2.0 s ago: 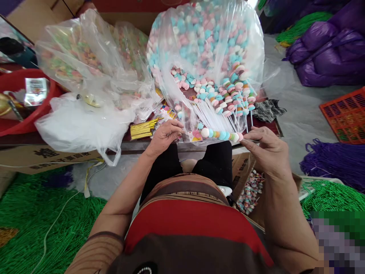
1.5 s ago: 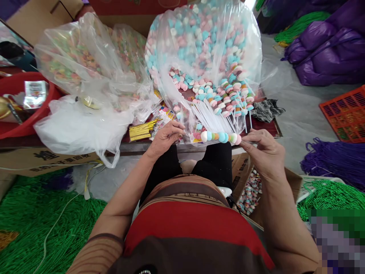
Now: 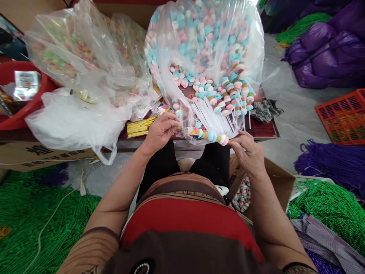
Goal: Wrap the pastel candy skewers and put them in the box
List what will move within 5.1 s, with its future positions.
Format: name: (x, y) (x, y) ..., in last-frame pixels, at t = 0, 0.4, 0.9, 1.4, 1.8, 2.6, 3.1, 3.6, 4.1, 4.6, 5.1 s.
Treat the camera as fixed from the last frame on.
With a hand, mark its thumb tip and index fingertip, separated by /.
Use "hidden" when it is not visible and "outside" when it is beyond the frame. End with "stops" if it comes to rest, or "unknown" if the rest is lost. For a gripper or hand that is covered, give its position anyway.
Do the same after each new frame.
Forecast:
pastel candy skewer: (212, 136) (210, 139) (206, 134) (219, 113) (204, 110) (188, 122) (186, 118) (197, 102) (199, 101) (199, 107) (191, 111)
clear printed candy wrapper: (184, 130) (187, 134) (192, 127) (207, 78) (186, 70) (169, 93) (170, 98) (193, 82) (194, 81) (193, 94) (185, 97)
left hand: (180, 127)/(181, 129) (182, 132)/(185, 134) (193, 122)/(195, 123) unknown
right hand: (229, 142)/(227, 146) (225, 144)/(227, 147) (216, 141)/(214, 143) (217, 125)/(209, 133) (209, 129)/(198, 134) (203, 136)/(192, 141) (205, 137)/(196, 148) (208, 135)/(199, 142) (206, 134)/(198, 139) (205, 136)/(198, 141) (200, 138)/(193, 144)

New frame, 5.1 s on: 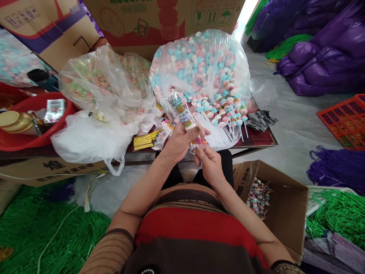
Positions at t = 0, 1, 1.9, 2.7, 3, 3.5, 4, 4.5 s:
pastel candy skewer: (189, 125) (215, 141) (145, 123) (138, 121) (159, 121) (166, 119) (193, 132) (182, 125)
clear printed candy wrapper: (183, 114) (218, 139) (145, 118) (138, 116) (159, 117) (166, 115) (196, 129) (183, 121)
gold twist tie: hidden hidden (161, 128) (167, 122) (162, 131) (167, 133) (183, 146) (180, 135)
left hand: (199, 124)/(204, 119) (214, 159)/(209, 163) (146, 133)/(152, 140) (142, 128)/(146, 136) (162, 131)/(160, 135) (164, 128)/(166, 139) (184, 141)/(177, 155) (180, 131)/(177, 143)
right hand: (199, 148)/(193, 153) (207, 144)/(210, 140) (165, 128)/(163, 131) (174, 125)/(172, 127) (169, 134)/(167, 136) (169, 135)/(171, 138) (180, 145)/(177, 144) (181, 135)/(181, 140)

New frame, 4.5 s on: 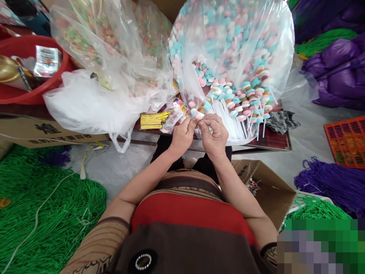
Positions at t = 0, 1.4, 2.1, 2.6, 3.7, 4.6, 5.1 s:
pastel candy skewer: (203, 109) (232, 145) (292, 190) hidden hidden hidden hidden
clear printed candy wrapper: (205, 105) (233, 143) (286, 189) hidden hidden hidden hidden
gold twist tie: (197, 120) (238, 140) (308, 192) hidden hidden hidden hidden
left hand: (198, 116)/(191, 129) (233, 134)/(227, 158) (194, 151)/(202, 146) unknown
right hand: (199, 121)/(197, 126) (239, 144)/(233, 146) (304, 193)/(295, 191) (300, 188)/(304, 185) unknown

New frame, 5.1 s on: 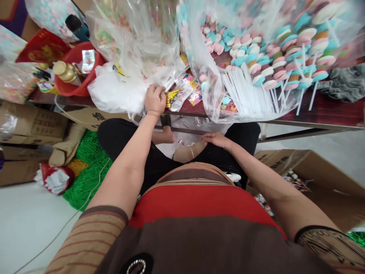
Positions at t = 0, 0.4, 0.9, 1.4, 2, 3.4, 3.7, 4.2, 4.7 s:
right hand: (201, 138)/(199, 139) (204, 136)/(203, 137) (203, 135)/(202, 136) (207, 133)/(204, 135) (214, 134)/(209, 134) (227, 150)/(223, 150) (226, 149)/(222, 149) (227, 152)/(224, 152) (227, 157)/(225, 155)

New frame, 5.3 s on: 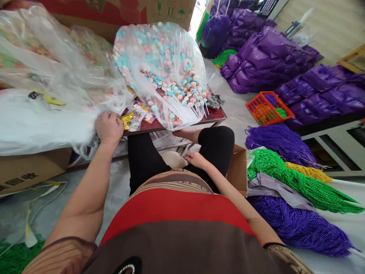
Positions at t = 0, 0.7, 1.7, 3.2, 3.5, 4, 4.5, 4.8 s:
clear printed candy wrapper: hidden hidden hidden hidden hidden (141, 111) (140, 110) (154, 107)
left hand: (118, 118)/(120, 118) (119, 120)/(121, 119) (115, 121)/(117, 121) (134, 107)/(135, 113) (136, 109)/(135, 110) (138, 107)/(136, 109) (135, 107)/(137, 110) (151, 105)/(152, 109)
right hand: (185, 157)/(182, 158) (175, 158)/(172, 160) (181, 149)/(178, 150) (165, 146)/(160, 150) (163, 148)/(158, 151) (163, 148)/(159, 152) (164, 148)/(159, 152) (168, 120)/(162, 124)

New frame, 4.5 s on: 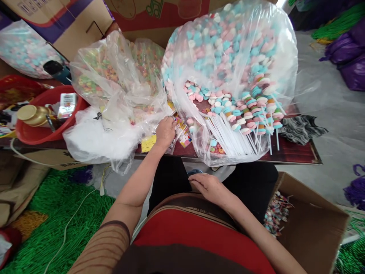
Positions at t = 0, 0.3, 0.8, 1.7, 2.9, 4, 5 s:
clear printed candy wrapper: (177, 126) (192, 131) (222, 156) (229, 162) (205, 129) (206, 142) (208, 146)
pastel candy skewer: hidden hidden hidden hidden (267, 90) (251, 149) (246, 156)
left hand: (173, 122)/(175, 126) (189, 129)/(189, 131) (224, 157)/(222, 143) (229, 165)/(220, 168) (205, 134)/(203, 136) (201, 142)/(205, 141) (203, 143)/(207, 144)
right hand: (192, 181)/(187, 181) (204, 158)/(197, 155) (234, 155)/(224, 152) (241, 157)/(244, 174) (281, 104)/(277, 108) (297, 167)/(289, 164) (289, 169)/(287, 168)

